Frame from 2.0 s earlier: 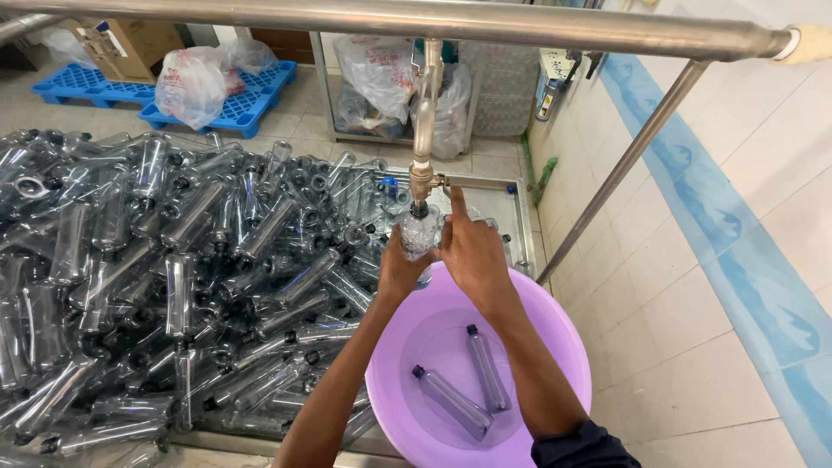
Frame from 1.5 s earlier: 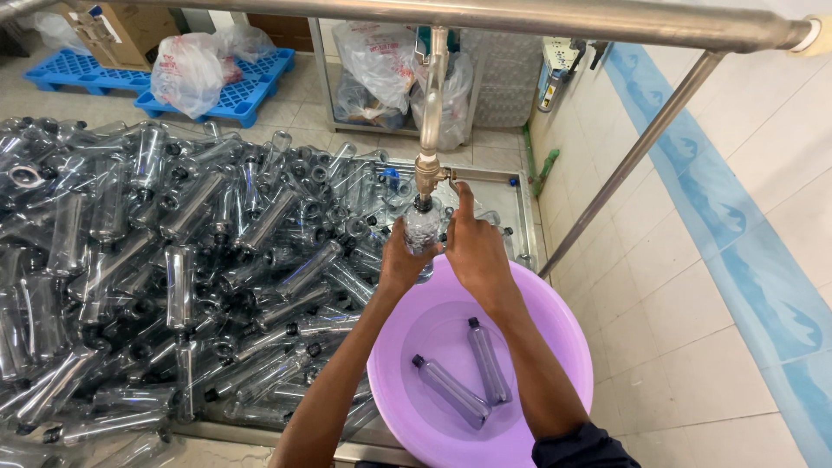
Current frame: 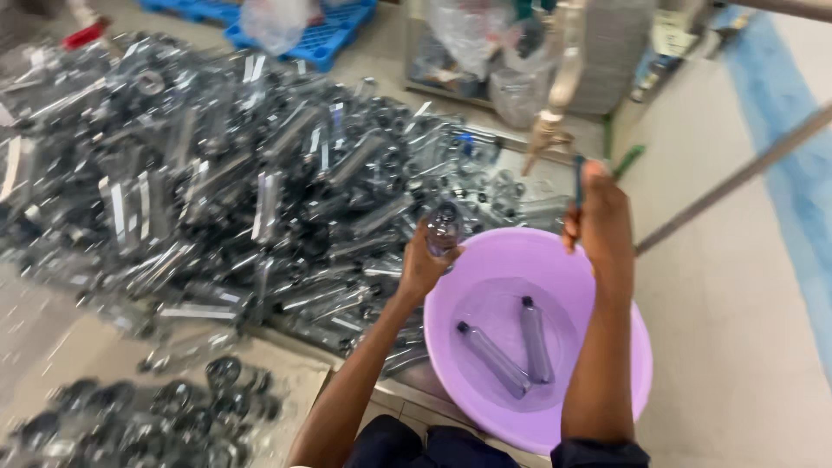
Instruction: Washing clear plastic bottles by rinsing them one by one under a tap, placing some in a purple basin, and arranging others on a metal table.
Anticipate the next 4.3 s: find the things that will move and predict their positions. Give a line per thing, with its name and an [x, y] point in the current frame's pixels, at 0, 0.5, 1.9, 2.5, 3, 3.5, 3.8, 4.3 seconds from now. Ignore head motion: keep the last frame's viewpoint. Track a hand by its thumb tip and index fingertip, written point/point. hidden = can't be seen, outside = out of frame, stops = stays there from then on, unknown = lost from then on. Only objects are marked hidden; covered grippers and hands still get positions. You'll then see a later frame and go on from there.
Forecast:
clear plastic bottle: [443, 230] [317, 382] outside outside outside outside outside outside
cluster of upright clear bottles: [150, 423] [150, 423] [168, 450] [167, 456] [155, 456] [139, 450] [127, 447] [113, 432]
left hand: [471, 254]/[443, 226] [358, 385]/[311, 362] outside outside outside outside outside outside
right hand: [596, 177]/[566, 202] [377, 358]/[370, 343] outside/[248, 372] outside/[243, 384] outside/[233, 381] outside/[213, 369] outside/[194, 372] outside/[163, 378]

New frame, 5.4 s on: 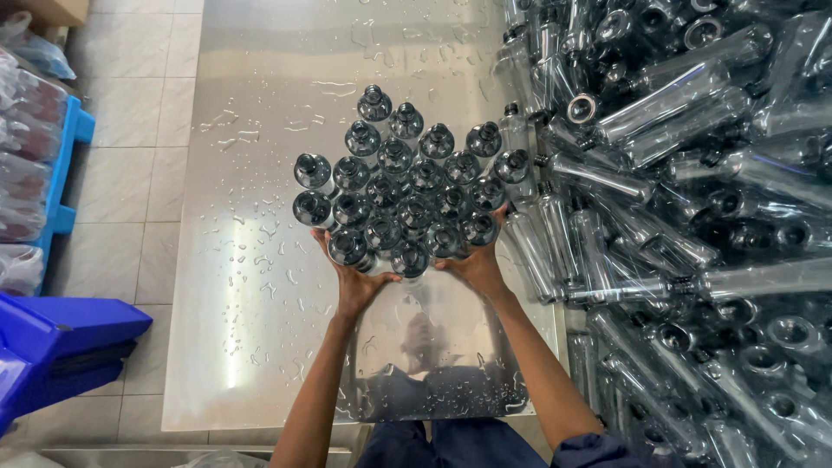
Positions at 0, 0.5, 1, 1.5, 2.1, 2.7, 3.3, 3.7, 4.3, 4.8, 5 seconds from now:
clear plastic bottle: [411, 259] [410, 241] [413, 236] [413, 232] [414, 203] [404, 156] [398, 145] hidden hidden hidden hidden
cluster of upright clear bottles: [406, 186] [404, 166] [403, 151] [404, 151] [403, 127] [395, 83] [385, 70] hidden hidden hidden hidden
left hand: [408, 286]/[321, 230] [408, 262]/[319, 204] [403, 234]/[312, 181] [394, 243]/[308, 184] [397, 208]/[306, 160] [390, 161]/[302, 110] [382, 159]/[302, 116] [490, 348]/[472, 315] outside outside outside
right hand: [431, 271]/[470, 217] [421, 251]/[449, 214] [411, 232]/[450, 184] [394, 265]/[474, 212] [396, 242]/[474, 182] [386, 197]/[465, 135] [403, 239]/[459, 185] outside outside outside outside

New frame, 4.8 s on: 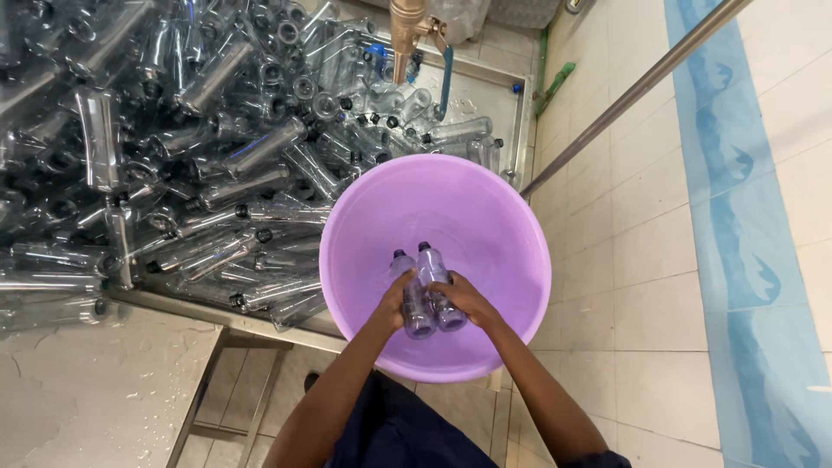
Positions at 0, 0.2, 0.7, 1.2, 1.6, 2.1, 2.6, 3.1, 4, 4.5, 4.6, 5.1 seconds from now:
purple plastic basin: [435, 268] [435, 268] [436, 273] [476, 289] [476, 272] [473, 259] [468, 249] [472, 221] [495, 261] [451, 272] stops
clear plastic bottle: [412, 296] [433, 291] [421, 294] [410, 299] [406, 288] [385, 282] [386, 282] [399, 288] [443, 296] [434, 303] [433, 287] [433, 287]
clear plastic bottle: [441, 289] [443, 293] [438, 295] [424, 302] [418, 291] [394, 284] [394, 286] [410, 293] [443, 297] [424, 251] stops
left hand: [420, 268]/[432, 283] [428, 265]/[450, 281] [417, 266]/[436, 285] [410, 270]/[432, 293] [409, 258]/[428, 280] [383, 253]/[412, 271] [384, 251]/[406, 274] [395, 256]/[420, 277] [443, 286]/[462, 288] [441, 299]/[426, 260] [399, 286]/[394, 256] [71, 244]/[65, 237]
right hand: [424, 291]/[434, 284] [429, 299]/[440, 274] [499, 347]/[512, 342] [562, 342]/[574, 331] [555, 295]/[574, 267] [547, 272]/[563, 238] [534, 260]/[554, 223] [521, 251]/[539, 204] [563, 340]/[585, 306] [486, 372]/[509, 370] [470, 374]/[490, 378] [384, 272]/[392, 250]

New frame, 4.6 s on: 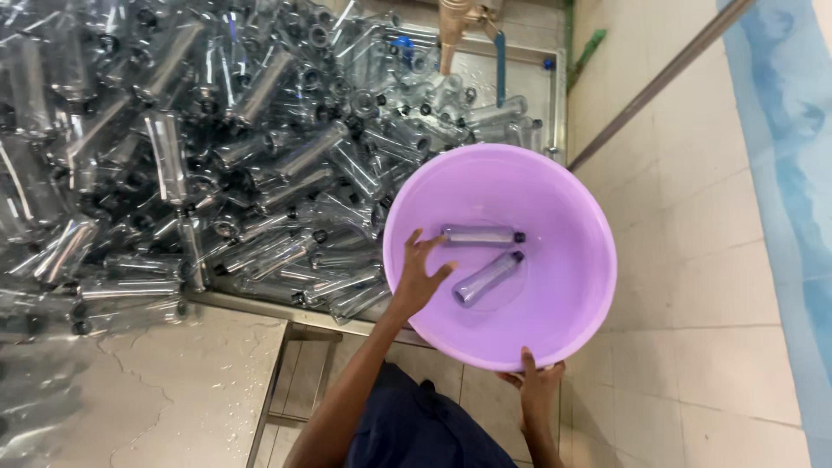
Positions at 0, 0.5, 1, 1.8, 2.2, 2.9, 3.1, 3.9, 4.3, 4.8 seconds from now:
bunch of clear plastic bottles: hidden hidden hidden [279, 153] [346, 181] [428, 213] stops
pair of clear plastic bottles: hidden hidden hidden hidden hidden hidden [367, 251] [451, 245] [519, 265] [535, 261]
clear plastic bottle: hidden hidden hidden hidden hidden hidden [365, 314] [333, 314] [460, 269] [481, 284]
left hand: [454, 273]/[446, 245] [166, 250]/[157, 243] [191, 176]/[151, 161] [269, 156]/[262, 174] [356, 204]/[343, 188] [399, 334]/[372, 294] [386, 326]/[383, 280] [309, 352]/[306, 276] [448, 258]/[420, 216] [273, 249]/[281, 262]
right hand: [527, 355]/[546, 359] [442, 260]/[446, 239] [321, 146]/[357, 158] [315, 152]/[318, 167] [369, 178]/[387, 165] [353, 278]/[361, 219] [343, 277]/[361, 212] [437, 250]/[468, 235] [509, 259]/[566, 242] [350, 218]/[340, 173]

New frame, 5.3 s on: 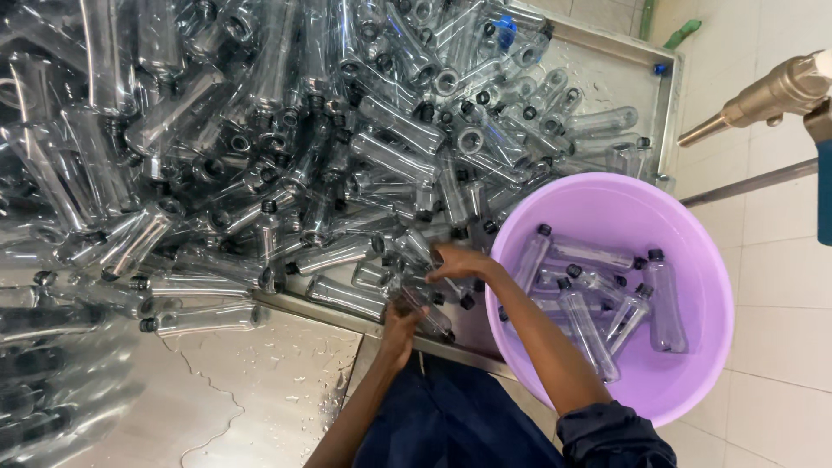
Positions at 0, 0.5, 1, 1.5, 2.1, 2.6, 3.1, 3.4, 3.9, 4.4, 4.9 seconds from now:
bunch of clear plastic bottles: [419, 283] [410, 289] [445, 300] [590, 301] [591, 276] [591, 276] hidden hidden hidden hidden hidden
bunch of clear plastic bottles: [395, 140] [395, 140] [395, 140] [395, 140] [407, 147] [422, 197] [557, 235] [611, 273] [605, 280] stops
bunch of clear plastic bottles: hidden hidden hidden hidden hidden hidden hidden [431, 276] [431, 276] [431, 276] [426, 295]
left hand: [434, 312]/[417, 300] [411, 297]/[389, 290] [448, 350]/[436, 327] [546, 307]/[499, 256] [410, 136]/[402, 163] [428, 197]/[418, 199] [559, 298]/[531, 253] [576, 303]/[526, 242] [372, 290]/[350, 267] [360, 226]/[356, 252] [414, 324]/[410, 331]
right hand: [417, 287]/[430, 263] [385, 286]/[396, 284] [450, 339]/[427, 312] [613, 294]/[671, 274] [411, 116]/[448, 137] [433, 194]/[432, 194] [578, 288]/[585, 256] [600, 326]/[637, 312] [554, 296]/[554, 264] [439, 232]/[452, 192] [409, 285]/[423, 267]

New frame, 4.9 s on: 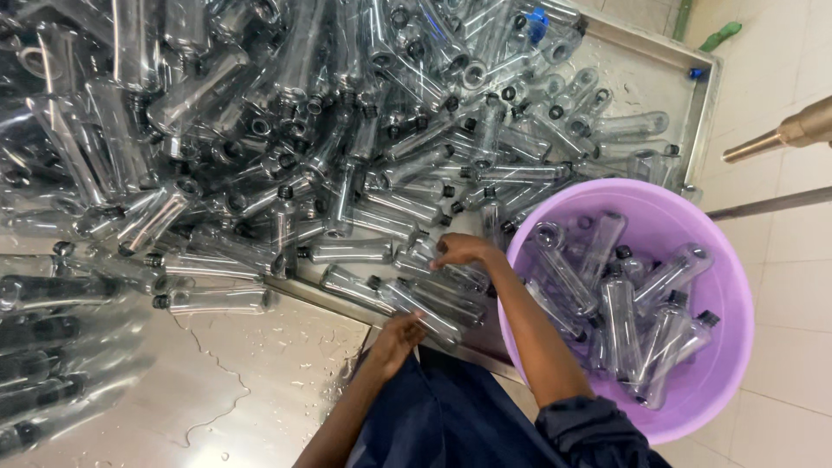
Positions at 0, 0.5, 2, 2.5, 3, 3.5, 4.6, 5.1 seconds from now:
bunch of clear plastic bottles: [435, 289] [426, 284] [592, 304] [592, 304] hidden hidden hidden hidden
bunch of clear plastic bottles: [354, 266] [354, 266] [370, 269] [403, 275] [625, 271] [616, 266] stops
bunch of clear plastic bottles: hidden hidden hidden [408, 199] [408, 199] [408, 199] [406, 233] [421, 260]
left hand: [422, 317]/[418, 323] [424, 319]/[408, 292] [359, 263]/[365, 285] [406, 301]/[400, 275] [661, 263]/[583, 206] [405, 253]/[382, 231] [412, 240]/[398, 240] [414, 331]/[411, 281]
right hand: [420, 278]/[435, 260] [427, 264]/[434, 244] [341, 272]/[368, 220] [416, 286]/[451, 232] [645, 286]/[697, 262] [635, 327]/[645, 305] [398, 209]/[420, 195] [438, 304]/[473, 251]

